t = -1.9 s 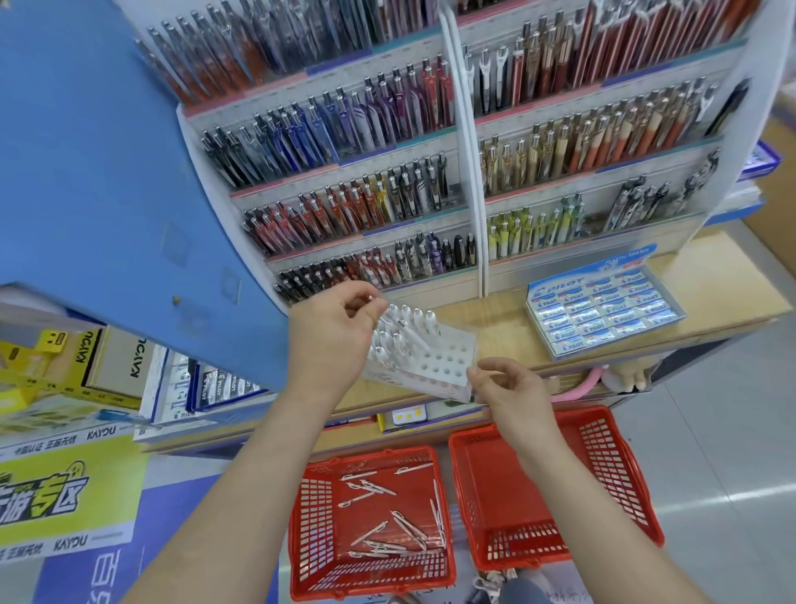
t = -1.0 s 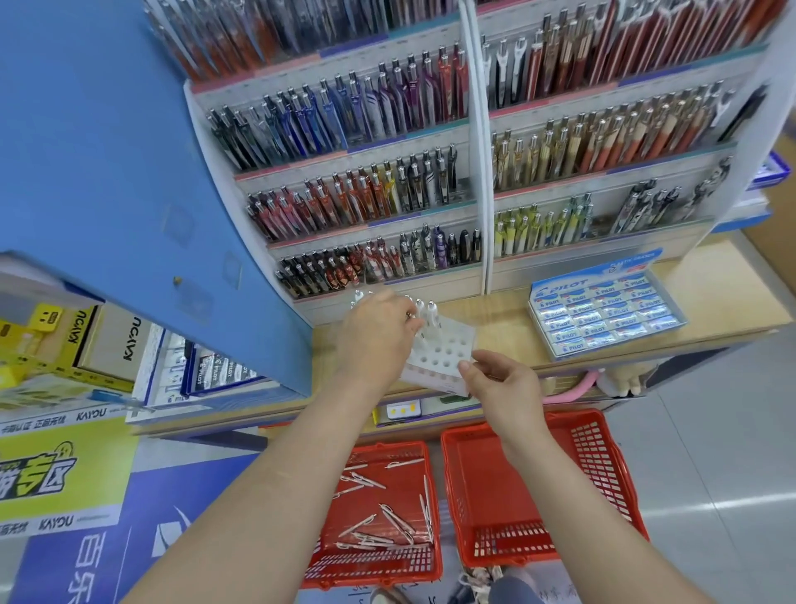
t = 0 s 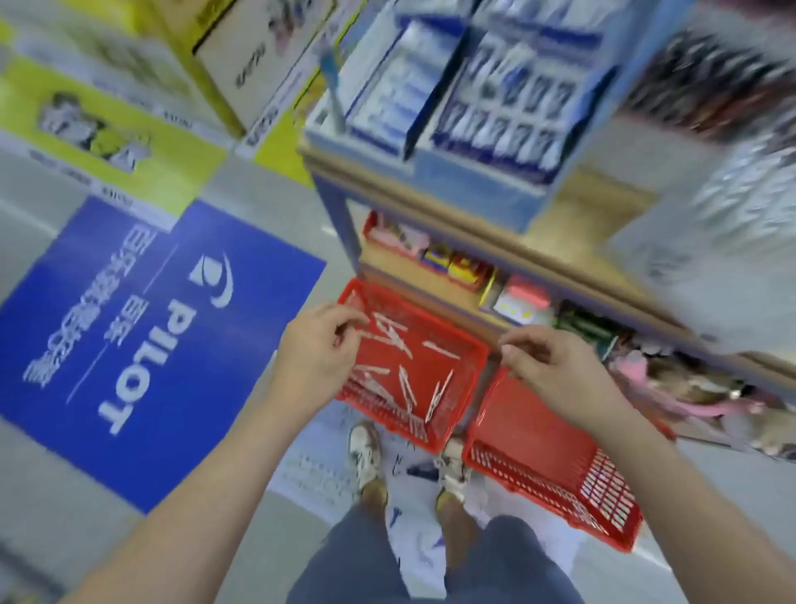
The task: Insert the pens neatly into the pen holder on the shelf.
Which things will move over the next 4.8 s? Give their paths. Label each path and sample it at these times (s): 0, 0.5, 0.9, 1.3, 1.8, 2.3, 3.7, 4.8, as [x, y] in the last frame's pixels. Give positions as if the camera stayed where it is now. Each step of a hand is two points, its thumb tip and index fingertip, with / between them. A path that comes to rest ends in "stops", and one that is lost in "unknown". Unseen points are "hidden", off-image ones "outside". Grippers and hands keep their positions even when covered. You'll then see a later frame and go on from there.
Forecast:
white click pen: [371, 369] [371, 369] [371, 369] [375, 371] [382, 357] [390, 349] outside outside
white click pen: [407, 386] [407, 386] [407, 386] [409, 375] [408, 362] [444, 353] outside outside
white click pen: [404, 392] [404, 392] [404, 392] [407, 391] [412, 388] [444, 384] outside outside
left hand: [349, 325]/[368, 322] [349, 373]/[356, 374] [371, 367]/[376, 363] [369, 362]/[373, 363] [388, 357]/[382, 337] [376, 329]/[376, 334] outside outside/[784, 214]
right hand: [501, 354]/[497, 357] [414, 377]/[412, 372] [400, 387]/[411, 383] [407, 381]/[409, 380] [397, 360]/[393, 362] [415, 357]/[416, 361] outside outside

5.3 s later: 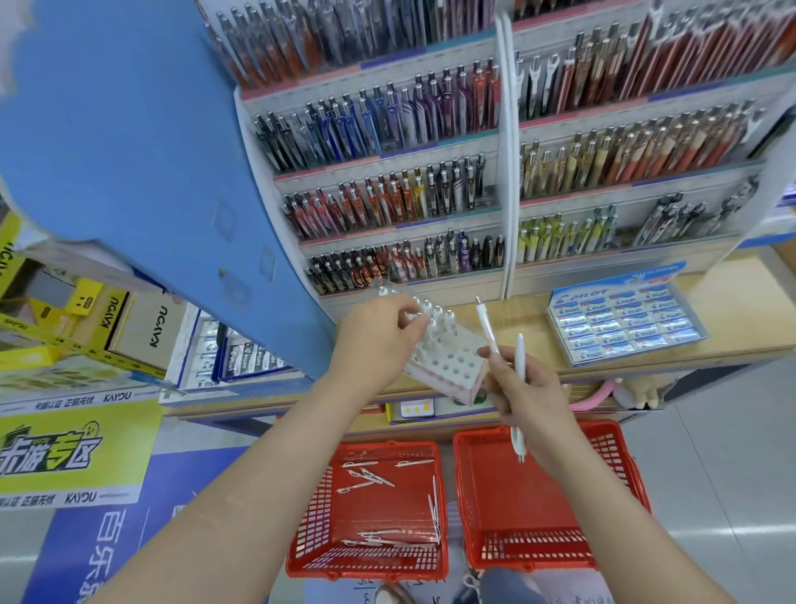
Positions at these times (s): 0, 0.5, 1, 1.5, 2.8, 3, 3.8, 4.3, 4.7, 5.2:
white click pen: [489, 334] [453, 333] [429, 336] [426, 333] hidden hidden hidden hidden hidden hidden
white click pen: [520, 396] [529, 383] [526, 387] [530, 383] [447, 335] [420, 332] [443, 328] hidden hidden hidden
left hand: [427, 311]/[421, 312] [421, 303]/[426, 301] [402, 304]/[404, 307] [431, 314]/[415, 319] [415, 328]/[414, 324] [404, 319]/[400, 313] [447, 314]/[441, 312] [446, 309]/[438, 301] [318, 382]/[322, 380] [267, 553]/[275, 541]
right hand: [492, 353]/[476, 353] [485, 348]/[473, 357] [507, 371]/[505, 351] [519, 358]/[502, 353] [497, 347]/[502, 336] [488, 364]/[501, 351] [474, 359]/[481, 353] [477, 349]/[483, 341] [436, 371]/[424, 363] [363, 498]/[347, 500]

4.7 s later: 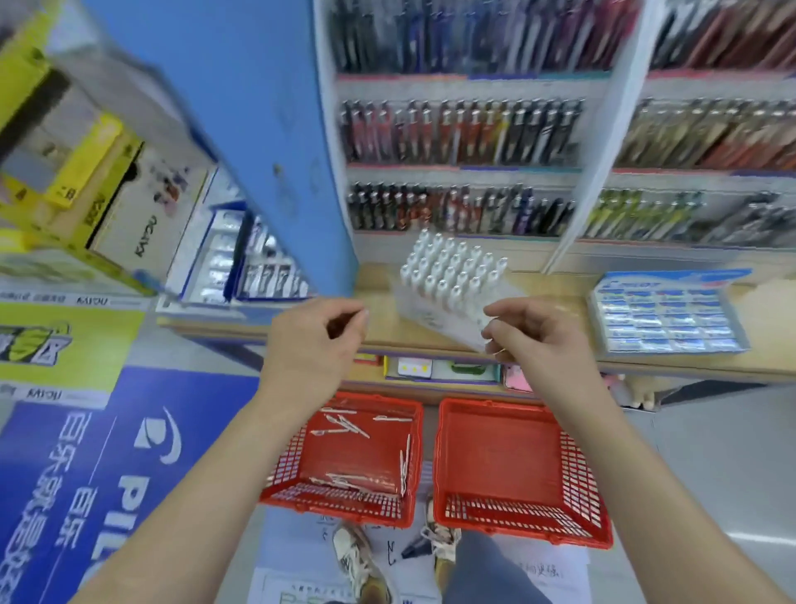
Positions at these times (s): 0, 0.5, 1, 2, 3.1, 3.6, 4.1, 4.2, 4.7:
white click pen: [328, 432] [328, 432] [328, 432] [326, 430] [245, 471] [351, 425] [438, 376] [452, 364] [482, 298]
white click pen: hidden [331, 425] [331, 425] [334, 446] [250, 447] [420, 420] [569, 428] [577, 421] [576, 373]
white click pen: hidden [346, 426] [346, 426] [341, 433] [220, 445] [396, 407] [624, 423] [641, 412] [629, 358]
white click pen: [392, 418] [392, 418] [392, 418] [363, 429] [299, 435] [457, 376] [608, 393] [617, 388] [596, 373]
left hand: [363, 313]/[367, 312] [254, 474]/[264, 465] [320, 457]/[329, 438] [335, 428]/[333, 441] [262, 458]/[277, 465] [368, 431]/[383, 436] [396, 368]/[414, 324] [391, 350]/[409, 328] [428, 257]/[448, 256]
right hand: [492, 328]/[483, 317] [360, 440]/[345, 439] [380, 433]/[380, 420] [360, 437]/[361, 436] [253, 435]/[257, 446] [394, 368]/[389, 404] [519, 378]/[529, 402] [531, 369]/[539, 399] [555, 336]/[553, 354]

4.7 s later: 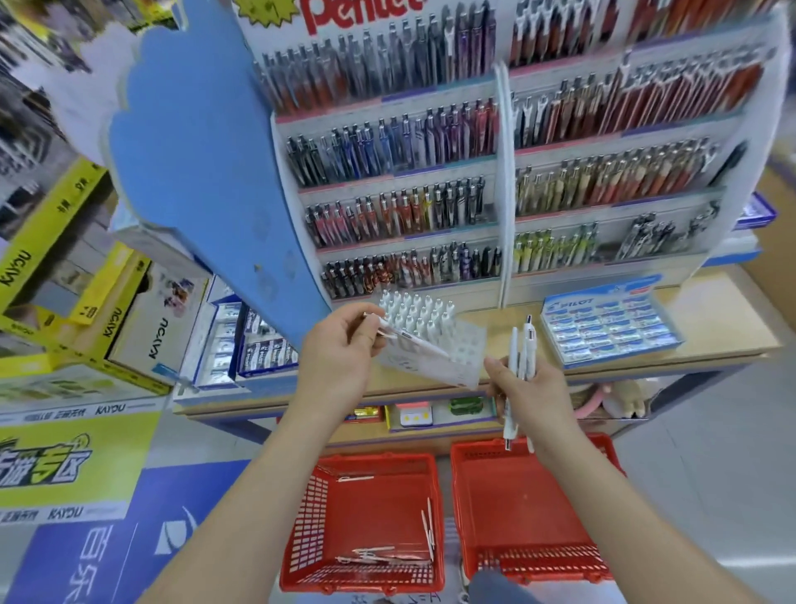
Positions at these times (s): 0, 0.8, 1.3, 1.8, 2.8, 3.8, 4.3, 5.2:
white click pen: [511, 386] [489, 395] [488, 392] [493, 385] [488, 325] [452, 322] hidden hidden
white click pen: [527, 364] [505, 368] [504, 364] [505, 355] [535, 333] [511, 357] [509, 350] [438, 328]
white click pen: [531, 384] hidden hidden [509, 388] [551, 330] [523, 380] [525, 383] [512, 369]
left hand: [368, 317]/[383, 314] [419, 320]/[419, 323] [421, 333]/[421, 331] [439, 327]/[438, 330] [442, 338]/[453, 335] [461, 310]/[456, 309] [472, 312]/[464, 305] [422, 308]/[424, 311]
right hand: [490, 359]/[493, 374] [472, 375]/[472, 386] [469, 373]/[473, 381] [480, 349]/[467, 369] [503, 312]/[509, 322] [501, 357]/[486, 345] [500, 346]/[482, 349] [502, 347]/[489, 336]

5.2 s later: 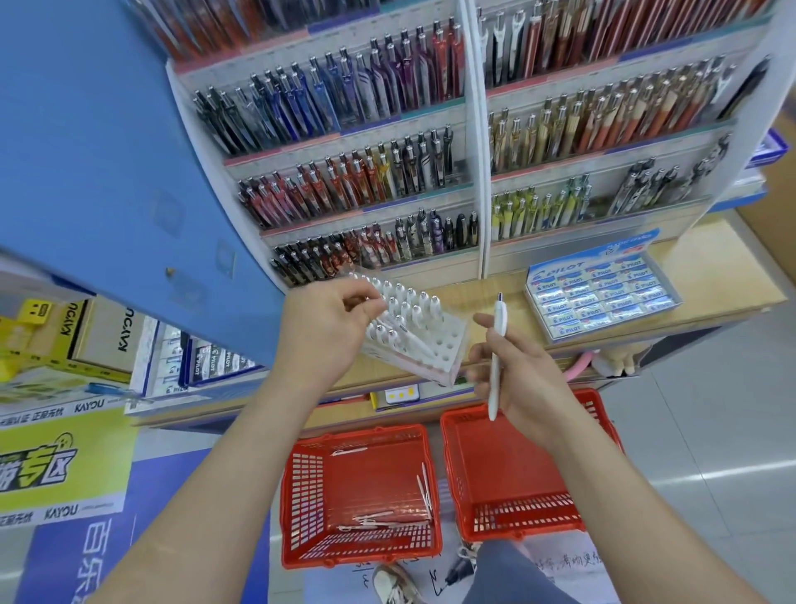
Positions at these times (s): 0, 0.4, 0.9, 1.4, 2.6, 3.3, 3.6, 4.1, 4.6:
white click pen: [496, 356] [498, 344] [487, 344] [473, 347] [452, 307] [404, 291] [431, 303] [448, 312] hidden
left hand: [386, 300]/[388, 303] [410, 310]/[400, 313] [414, 309]/[405, 313] [425, 317]/[416, 320] [400, 303]/[411, 292] [395, 273]/[400, 266] [440, 281]/[437, 277] [461, 293]/[453, 287] [405, 291]/[418, 273]
right hand: [483, 333]/[468, 321] [491, 332]/[471, 325] [484, 340]/[464, 331] [471, 350]/[453, 339] [474, 329]/[464, 331] [473, 340]/[476, 332] [453, 353]/[461, 346] [451, 346]/[458, 348] [449, 323]/[459, 314]

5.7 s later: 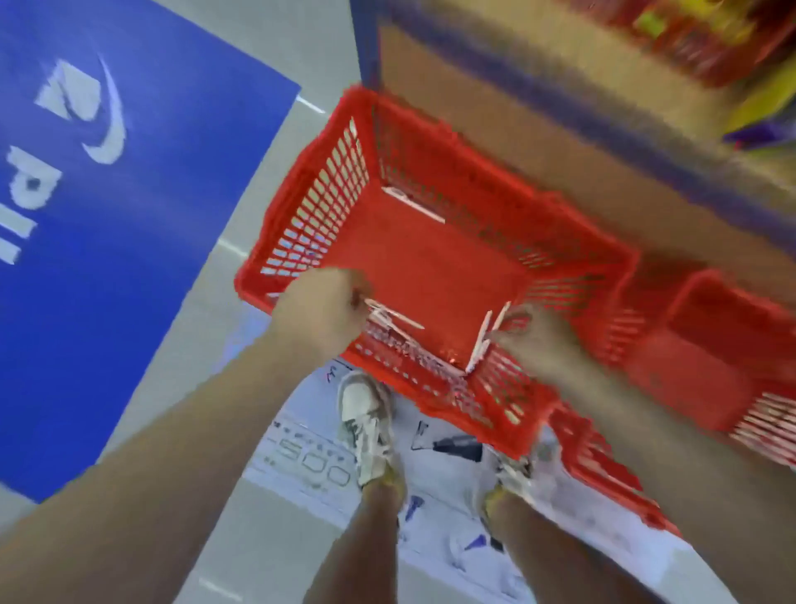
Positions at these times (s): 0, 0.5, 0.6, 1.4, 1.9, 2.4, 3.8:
white click pen: [396, 315] [396, 315] [407, 312] [456, 248] hidden hidden hidden
pair of white click pens: [486, 338] [482, 325] [474, 321] [478, 283] hidden hidden hidden
left hand: [359, 297]/[368, 296] [395, 310]/[400, 299] [396, 304]/[399, 300] [448, 269]/[452, 274] unknown
right hand: [488, 329]/[496, 320] [468, 331]/[488, 305] [465, 330]/[484, 292] [457, 240]/[464, 257] unknown

